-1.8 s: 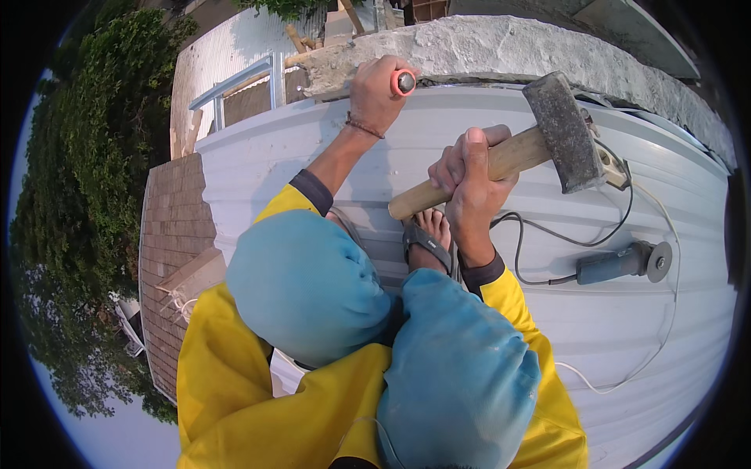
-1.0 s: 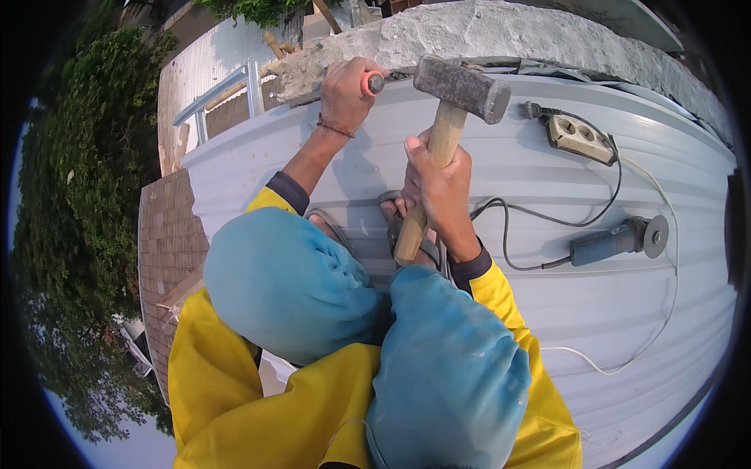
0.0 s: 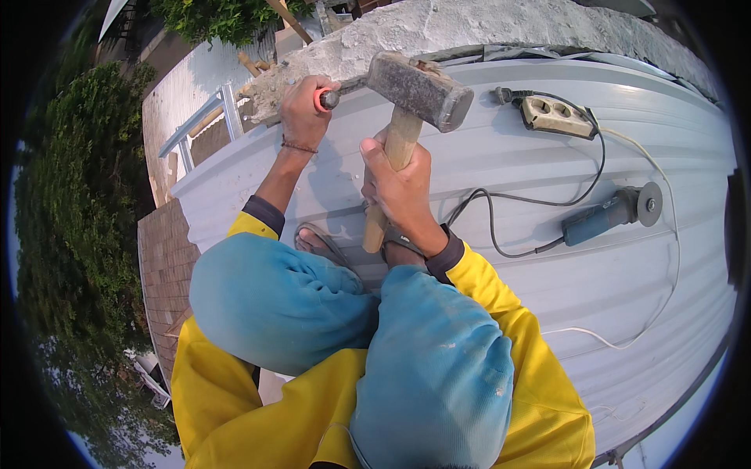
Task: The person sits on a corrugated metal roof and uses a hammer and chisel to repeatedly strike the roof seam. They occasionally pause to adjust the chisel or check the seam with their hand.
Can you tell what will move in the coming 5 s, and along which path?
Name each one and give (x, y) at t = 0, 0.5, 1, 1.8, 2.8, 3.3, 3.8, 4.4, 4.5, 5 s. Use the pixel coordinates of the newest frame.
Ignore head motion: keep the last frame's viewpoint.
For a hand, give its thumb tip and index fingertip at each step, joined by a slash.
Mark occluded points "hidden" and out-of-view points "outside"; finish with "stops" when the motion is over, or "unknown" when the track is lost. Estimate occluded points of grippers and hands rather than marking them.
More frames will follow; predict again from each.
wooden-handled sledge hammer: (406, 123) (428, 117) (399, 108) (410, 136) (371, 131) (398, 112) (354, 137) (363, 132) (392, 121) (380, 123)
chisel with orange grip: (324, 100) (322, 97) (322, 96) (313, 94) (315, 95) (336, 118) (310, 109) (305, 103) (305, 105) (309, 109)
left hand: (334, 91)/(330, 87) (332, 87)/(328, 85) (331, 86)/(326, 83) (324, 86)/(320, 82) (322, 91)/(319, 87) (343, 106)/(334, 100) (322, 100)/(315, 95) (315, 92)/(311, 90) (315, 93)/(309, 91) (317, 101)/(312, 96)
right hand: (367, 146)/(374, 158) (377, 136)/(382, 150) (356, 136)/(363, 149) (355, 131)/(361, 145) (332, 148)/(342, 158) (358, 140)/(370, 152) (328, 166)/(338, 176) (337, 163)/(346, 174) (347, 152)/(353, 166) (343, 152)/(350, 163)

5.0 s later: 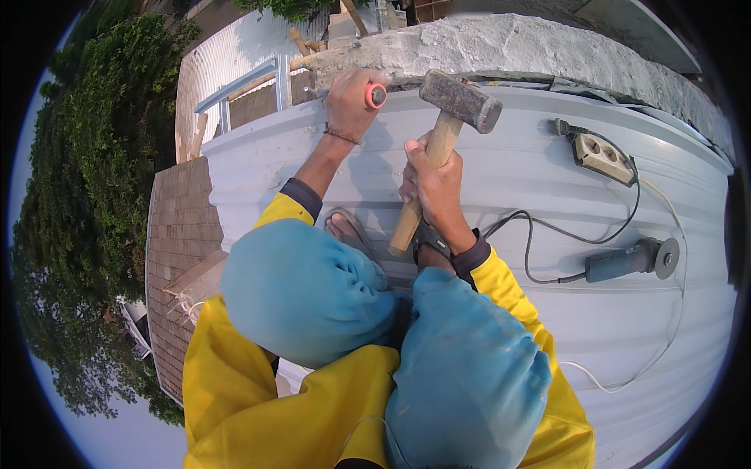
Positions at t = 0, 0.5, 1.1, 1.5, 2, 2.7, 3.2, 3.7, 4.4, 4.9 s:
wooden-handled sledge hammer: (448, 127) (478, 144) (493, 149) (516, 160) (514, 163) stops
chisel with orange grip: (374, 95) (406, 125) (470, 200) (517, 209) (514, 210) (508, 211) (505, 213) (510, 211) (512, 209) (514, 204)
left hand: (384, 90)/(381, 83) (429, 121)/(419, 113) (476, 255)/(493, 234) (380, 159)/(376, 125) (419, 201)/(416, 166) (344, 178)/(314, 161) (428, 167)/(433, 132) (287, 177)/(267, 168) (338, 245)/(333, 222) (323, 223)/(311, 201)
right hand: (406, 146)/(410, 158) (450, 154)/(453, 163) (493, 164)/(485, 164) (512, 172)/(500, 169) (505, 173)/(502, 178) (499, 173)/(498, 180) (499, 175)/(498, 181) (502, 172)/(497, 174) (501, 169)/(498, 176) (500, 163)/(498, 171)

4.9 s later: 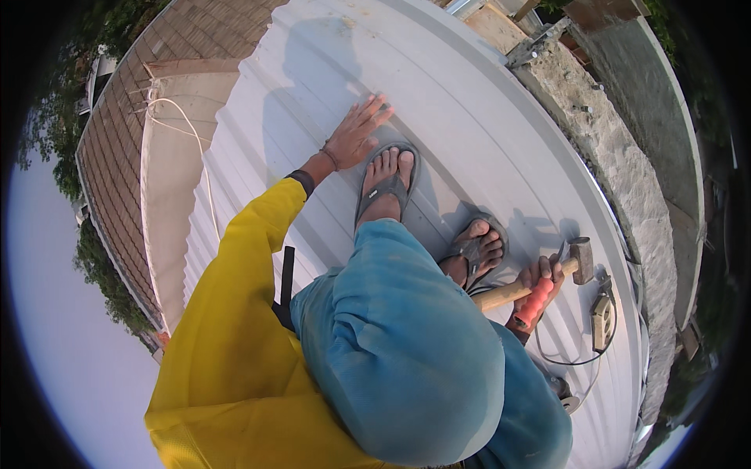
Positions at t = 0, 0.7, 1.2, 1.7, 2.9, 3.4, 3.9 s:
left hand: (379, 140)/(387, 110) (358, 139)/(331, 106) (376, 125)/(367, 98) (425, 47)/(386, 25) (377, 12)/outside (366, 1)/outside outside

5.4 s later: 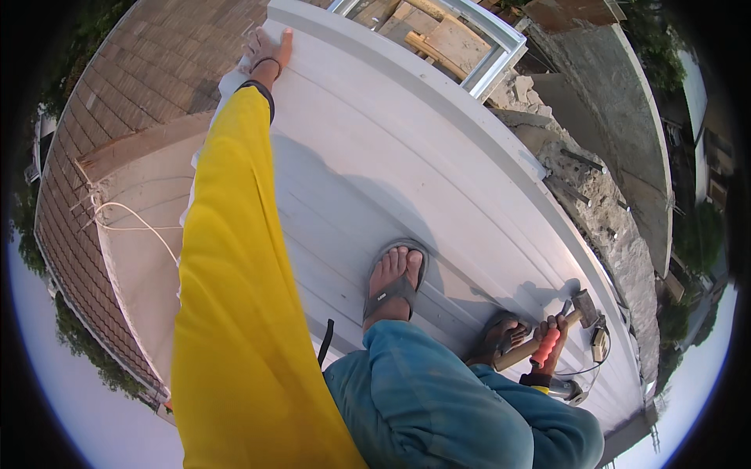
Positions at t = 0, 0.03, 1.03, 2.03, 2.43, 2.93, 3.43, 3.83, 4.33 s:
wooden-handled sledge hammer: (571, 318) (571, 318) (574, 313) (568, 313) (564, 309) stops
chisel with orange grip: (549, 340) (549, 340) (555, 334) (540, 332) (532, 329) stops
left hand: (288, 31)/(260, 31) (280, 29)/(253, 35) (280, 149)/(255, 135) (249, 73)/(232, 60) (379, 90)/(393, 59) (589, 139)/(553, 129) (609, 159)/(594, 127) (580, 184)/(587, 156) (569, 180)/(594, 169)
right hand: (562, 316)/(558, 321) (562, 316)/(558, 321) (565, 310)/(561, 314) (556, 309)/(551, 313) (551, 306)/(545, 308) stops

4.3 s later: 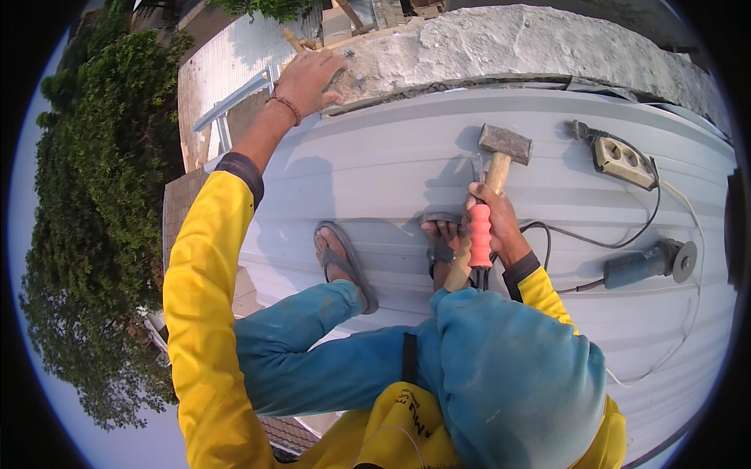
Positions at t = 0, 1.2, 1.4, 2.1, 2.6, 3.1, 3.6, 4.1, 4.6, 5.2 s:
wooden-handled sledge hammer: (499, 166) (498, 167) (498, 167) (497, 166) (498, 167) (499, 166) (495, 164) (486, 146) (516, 178) (551, 190)
chisel with orange grip: (480, 225) (478, 226) (478, 225) (478, 226) (479, 226) (482, 224) (472, 222) (435, 206) (432, 133) (433, 94)
left hand: (337, 96)/(340, 65) (364, 82)/(371, 65) (358, 80)/(366, 70) (356, 74)/(367, 69) (346, 37)/(350, 23) (386, 139)/(387, 102) (456, 187)/(435, 196) (450, 199)/(445, 207) (437, 116)/(443, 132) (416, 67)/(432, 74)
right hand: (472, 184)/(475, 185) (471, 184)/(474, 180) (471, 185)/(474, 185) (471, 186)/(474, 184) (471, 185)/(474, 185) (473, 185)/(476, 184) (468, 180)/(468, 185) (463, 160)/(463, 180) (489, 204)/(487, 211) (498, 196)/(511, 195)

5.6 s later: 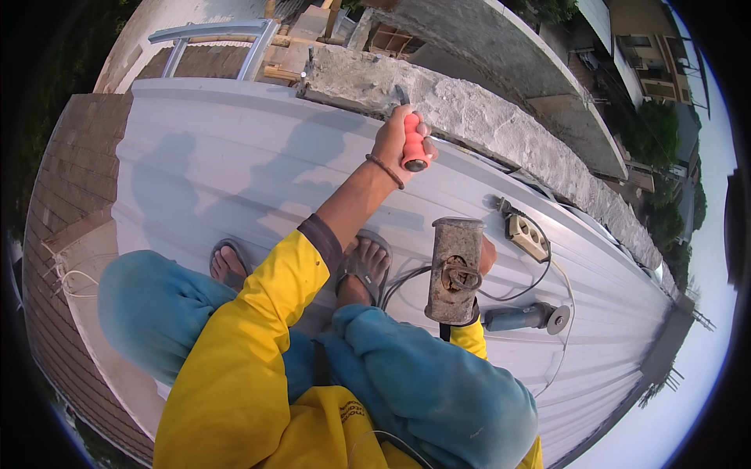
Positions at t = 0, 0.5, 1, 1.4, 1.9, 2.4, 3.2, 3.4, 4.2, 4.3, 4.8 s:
wooden-handled sledge hammer: (456, 267) (427, 254) (421, 181) (436, 231) (448, 229) (474, 225) (463, 164) (453, 147) (455, 219) (449, 213) (449, 224)
chisel with orange grip: (411, 132) (409, 128) (410, 115) (410, 126) (408, 123) (419, 115) (423, 96) (424, 91) (377, 175) (370, 181) (376, 184)
left hand: (408, 105)/(416, 117) (408, 103)/(414, 114) (411, 92)/(415, 102) (411, 100)/(415, 110) (403, 98)/(413, 110) (409, 90)/(419, 98) (409, 75)/(420, 82) (409, 70)/(421, 77) (381, 188)/(366, 180) (373, 189)/(364, 177) (380, 192)/(370, 180)
right hand: (437, 235)/(446, 233) (428, 220)/(440, 217) (428, 205)/(438, 199) (430, 225)/(447, 226) (432, 225)/(448, 228) (441, 216)/(448, 208) (429, 175)/(435, 187) (429, 171)/(439, 188) (453, 230)/(466, 234) (447, 225)/(461, 227) (440, 240)/(454, 244)

